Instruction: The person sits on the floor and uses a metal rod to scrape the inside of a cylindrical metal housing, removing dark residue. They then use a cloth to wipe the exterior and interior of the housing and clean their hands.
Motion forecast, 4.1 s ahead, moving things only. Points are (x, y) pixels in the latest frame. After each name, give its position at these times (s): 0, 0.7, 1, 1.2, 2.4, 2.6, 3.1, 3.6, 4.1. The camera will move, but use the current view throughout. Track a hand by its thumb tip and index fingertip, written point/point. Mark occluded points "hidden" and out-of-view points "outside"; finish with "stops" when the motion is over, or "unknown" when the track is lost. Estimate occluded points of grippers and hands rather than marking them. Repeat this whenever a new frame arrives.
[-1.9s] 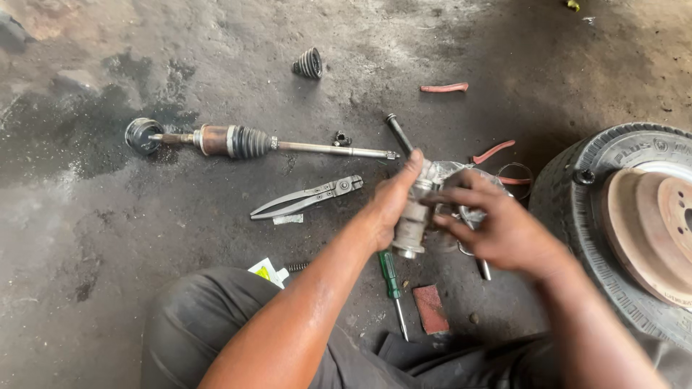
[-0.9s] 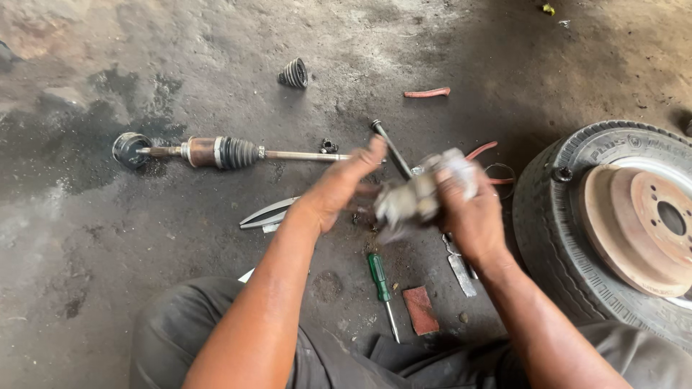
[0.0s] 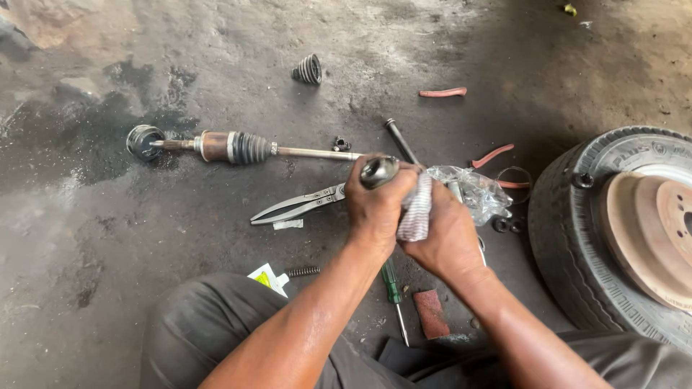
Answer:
cylindrical metal joint housing: (381, 178) (395, 181) (416, 211) (430, 248) (412, 227) (409, 182) (422, 241) (414, 205) (382, 184)
striped white cloth rag: (415, 211) (408, 265) (430, 271) (451, 335) (426, 319) (427, 222) (466, 306) (448, 275) (497, 206)
left hand: (405, 171)/(392, 162) (428, 177)/(415, 167) (435, 212)/(438, 193) (426, 232)/(440, 213) (430, 222)/(439, 206) (434, 172)/(424, 159) (431, 222)/(435, 202) (430, 183)/(424, 176) (359, 144)/(354, 141)
right hand: (400, 224)/(421, 180) (408, 234)/(427, 204) (425, 269)/(415, 255) (436, 267)/(434, 254) (411, 265)/(408, 219) (405, 229)/(432, 190) (405, 258)/(411, 231) (417, 257)/(418, 227) (493, 170)/(496, 141)

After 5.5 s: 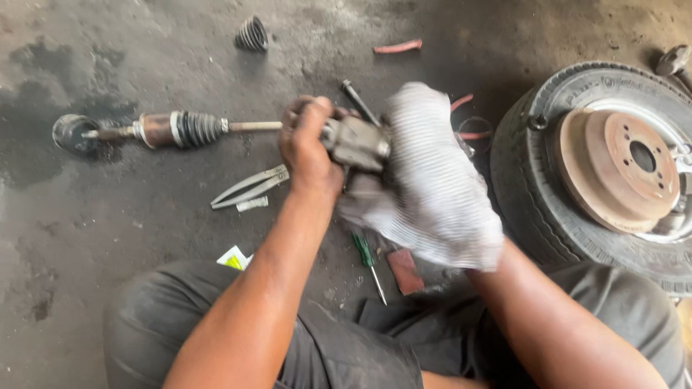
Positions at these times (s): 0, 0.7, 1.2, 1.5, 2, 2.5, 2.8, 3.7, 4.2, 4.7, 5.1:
cylindrical metal joint housing: (355, 144) (356, 140) (347, 143) (335, 165) (390, 148) (362, 138) (384, 182) (378, 157) (363, 152) (397, 135) (425, 190)
striped white cloth rag: (432, 184) (383, 175) (386, 198) (411, 187) (399, 198) (369, 198) (416, 180) (397, 199) (392, 185) (423, 175) (423, 129)
left hand: (323, 107)/(323, 109) (362, 125)/(360, 120) (348, 125)/(343, 123) (318, 122)/(312, 122) (377, 131)/(388, 133) (347, 117)/(372, 140) (359, 118)/(381, 143) (365, 123)/(381, 147) (335, 110)/(364, 134) (420, 152)/(401, 128) (388, 157)/(389, 141)
right hand: (406, 159)/(405, 122) (405, 172)/(392, 139) (403, 192)/(396, 151) (403, 169)/(404, 142) (389, 162)/(401, 133) (390, 181)/(408, 140) (413, 161)/(408, 158) (413, 164)/(398, 170) (418, 172)/(409, 159) (428, 159)/(419, 166) (461, 146)/(436, 144)

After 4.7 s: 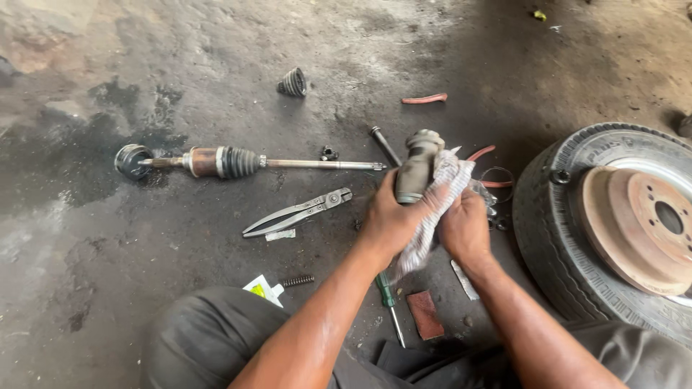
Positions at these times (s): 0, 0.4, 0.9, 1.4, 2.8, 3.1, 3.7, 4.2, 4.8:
cylindrical metal joint housing: (417, 168) (441, 219) (429, 181) (383, 170) (380, 167) (377, 174) (388, 162) (374, 162) (385, 170)
striped white cloth rag: (438, 205) (439, 163) (479, 170) (415, 192) (418, 194) (407, 242) (406, 216) (456, 257) (491, 246)
left hand: (439, 185)/(421, 161) (408, 187)/(408, 172) (428, 181)/(415, 172) (375, 158)/(379, 160) (359, 154)/(373, 150) (344, 153)/(359, 152) (376, 146)/(377, 142) (341, 136)/(354, 137) (357, 157)/(373, 136)
right hand: (443, 191)/(434, 197) (476, 181)/(452, 177) (490, 167)/(471, 160) (433, 215)/(436, 171) (445, 210)/(442, 178) (416, 208)/(412, 204) (427, 228)/(431, 203) (429, 232)/(436, 184) (490, 183)/(486, 161)

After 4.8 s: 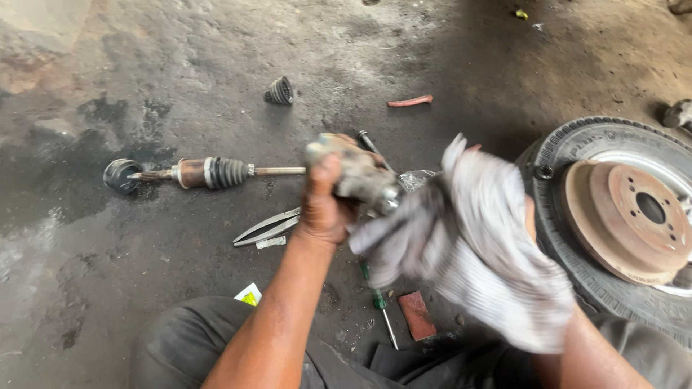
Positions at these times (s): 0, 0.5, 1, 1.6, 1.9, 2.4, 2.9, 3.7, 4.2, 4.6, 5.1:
cylindrical metal joint housing: (355, 175) (362, 187) (307, 182) (290, 215) (272, 250) stops
striped white cloth rag: (476, 243) (387, 259) (594, 147) (517, 169) (423, 203) (389, 187) (409, 227) (358, 259) (358, 259) (358, 259) (416, 226)
small dark metal tripod spider: (543, 172) (543, 172) (543, 172) (543, 172) (543, 172) (543, 172) (543, 172) (539, 168) (487, 187) (359, 161) (328, 161)
left hand: (333, 163)/(352, 141) (346, 174)/(365, 151) (321, 156)/(298, 161) (327, 213)/(285, 179) (406, 205)/(446, 196) (391, 174)/(390, 162) (411, 189)/(420, 188) (405, 224)/(386, 193) (399, 202)/(404, 190) (367, 170)/(364, 146) (338, 169)/(329, 146)
right hand: (467, 181)/(463, 160) (416, 208)/(413, 191) (643, 119)/(634, 113) (547, 168)/(532, 146) (422, 195)/(413, 185) (421, 221)/(406, 169) (406, 188)/(421, 146) (529, 182)/(540, 168) (473, 204)/(483, 193) (398, 239)/(408, 212) (436, 246)/(428, 209)

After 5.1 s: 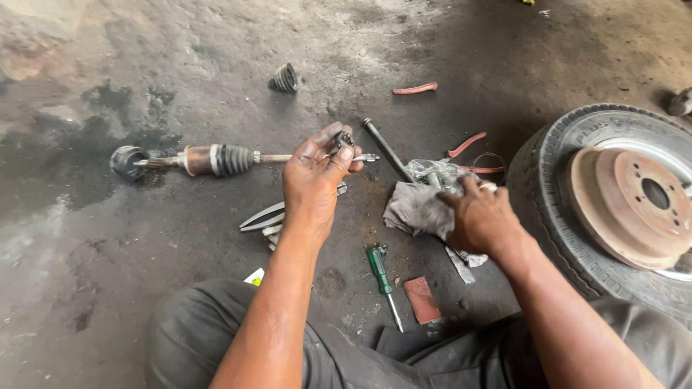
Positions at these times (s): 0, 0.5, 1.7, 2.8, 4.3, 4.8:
striped white cloth rag: (424, 212) (452, 203) stops
small dark metal tripod spider: (342, 142) (325, 113) (395, 165) (437, 183) (415, 175) (422, 167)
red sandpaper piece: (422, 300) (429, 281) (445, 274) stops
small grey emery strip: (462, 267) (462, 267) (467, 265) (449, 161) (423, 166) (430, 158)
left hand: (349, 151)/(341, 128) (326, 122)/(327, 108) (397, 173)/(401, 151) (421, 183)/(437, 174) (405, 169)/(418, 164) (413, 175)/(415, 157)
right hand: (443, 232)/(436, 196) (428, 275)/(435, 269) (462, 247)/(475, 238) (454, 171)/(452, 162) (425, 181)/(423, 178) (430, 174)/(431, 172)

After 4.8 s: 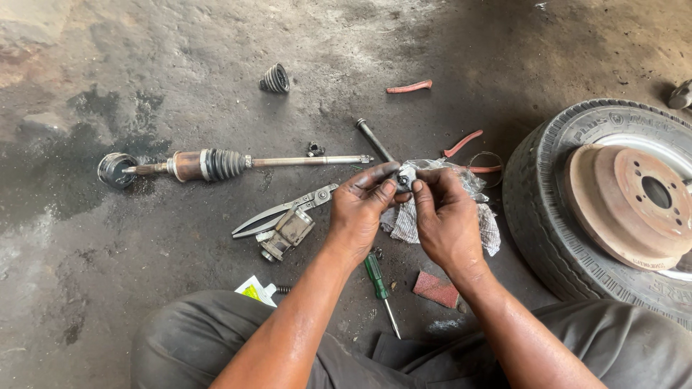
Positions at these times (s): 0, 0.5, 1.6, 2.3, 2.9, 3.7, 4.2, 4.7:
small grey emery strip: (408, 173) (408, 175) (411, 161) (400, 168) (405, 166) (413, 164) (421, 169) (402, 186)
left hand: (396, 185)/(398, 166) (400, 188)/(395, 178) (407, 190)/(407, 158) (399, 186)/(393, 158) (396, 181)/(389, 160) (397, 180)/(388, 149) (399, 179)/(375, 125) (392, 179)/(366, 124)
right hand: (413, 184)/(416, 181) (409, 189)/(408, 187) (425, 169)/(421, 160) (408, 183)/(409, 176) (410, 181)/(412, 175) (410, 178)/(414, 162) (425, 173)/(424, 163) (410, 186)/(409, 179)

